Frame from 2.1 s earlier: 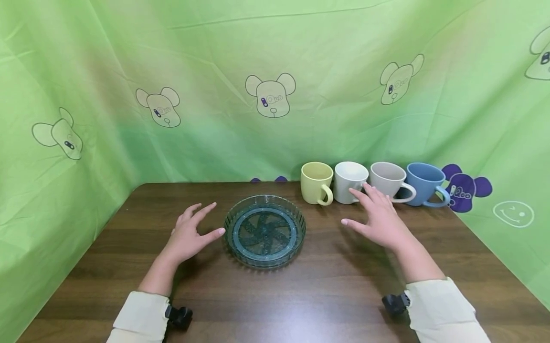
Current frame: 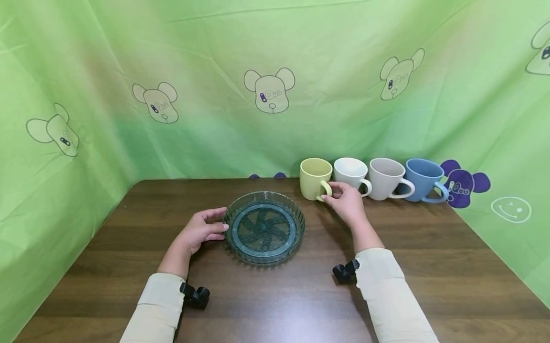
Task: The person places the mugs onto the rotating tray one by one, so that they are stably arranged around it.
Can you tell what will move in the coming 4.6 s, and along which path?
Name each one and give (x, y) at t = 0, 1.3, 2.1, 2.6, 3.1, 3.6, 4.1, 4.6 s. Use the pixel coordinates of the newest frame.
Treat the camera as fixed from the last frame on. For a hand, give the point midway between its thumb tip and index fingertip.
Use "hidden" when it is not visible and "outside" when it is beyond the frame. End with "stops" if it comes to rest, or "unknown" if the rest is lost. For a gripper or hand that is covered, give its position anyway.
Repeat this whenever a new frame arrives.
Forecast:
yellow mug: (315, 179) (316, 179) (311, 176) (307, 174) (299, 174) (290, 176) (281, 182) (275, 189)
right hand: (341, 190) (343, 189) (340, 185) (337, 184) (331, 183) (322, 184) (315, 190) (311, 196)

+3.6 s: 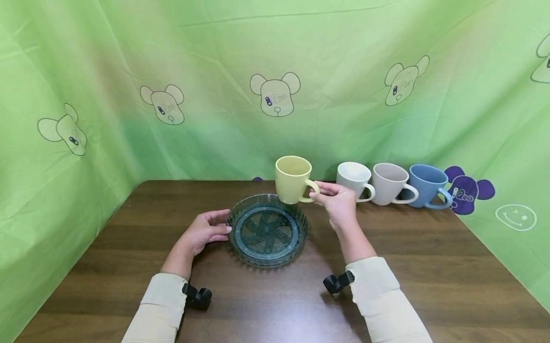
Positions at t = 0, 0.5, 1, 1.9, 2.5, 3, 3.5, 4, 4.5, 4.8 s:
yellow mug: (294, 179) (285, 185) (279, 191) (275, 193) (275, 194) (262, 195) stops
right hand: (325, 188) (319, 193) (314, 199) (314, 202) (318, 197) (324, 194) (337, 195) (350, 194) (364, 197) (371, 198)

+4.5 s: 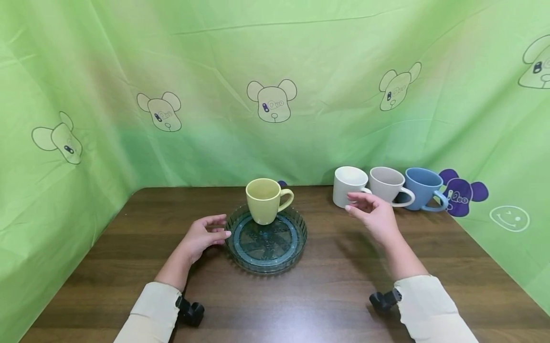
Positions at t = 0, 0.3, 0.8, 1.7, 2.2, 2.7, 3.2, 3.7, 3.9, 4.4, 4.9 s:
right hand: (362, 201) (369, 201) (377, 200) (383, 197) (379, 195) stops

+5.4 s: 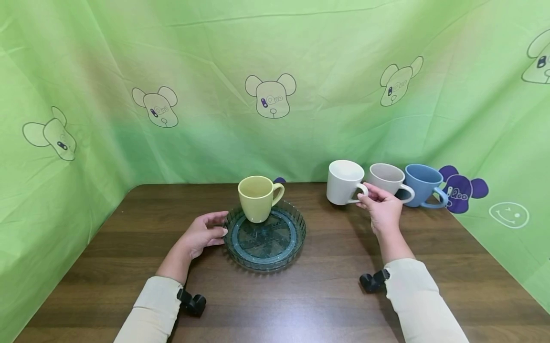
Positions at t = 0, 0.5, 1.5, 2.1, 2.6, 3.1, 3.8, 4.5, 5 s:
right hand: (374, 189) (372, 188) (368, 189) (364, 191) (356, 192) (349, 195) (340, 199) (332, 204) (326, 207)

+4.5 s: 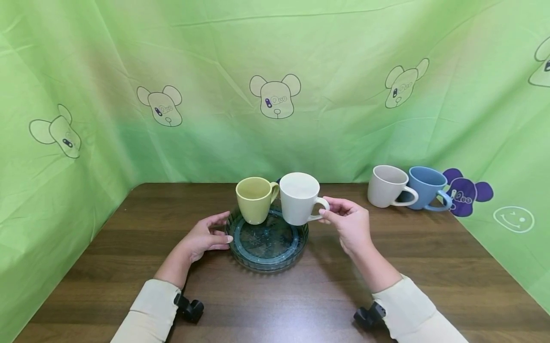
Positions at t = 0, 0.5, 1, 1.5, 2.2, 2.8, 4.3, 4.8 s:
white mug: (300, 198) (300, 198) (300, 198) (300, 198) (289, 205) (286, 203) (278, 200) (278, 200)
right hand: (334, 205) (329, 208) (323, 212) (322, 215) (323, 210) (322, 205) (324, 202) (334, 209)

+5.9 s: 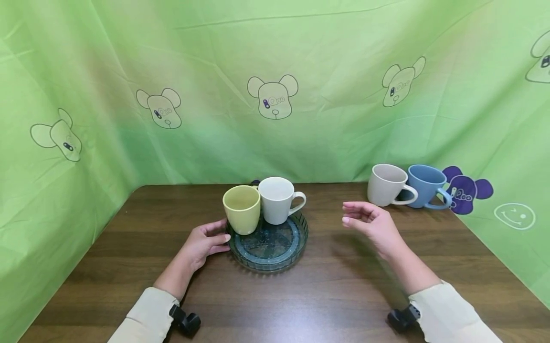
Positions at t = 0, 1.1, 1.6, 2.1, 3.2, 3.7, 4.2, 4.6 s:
right hand: (357, 213) (383, 209) (395, 203) (408, 198) (424, 194) (423, 193) (424, 193) (420, 197)

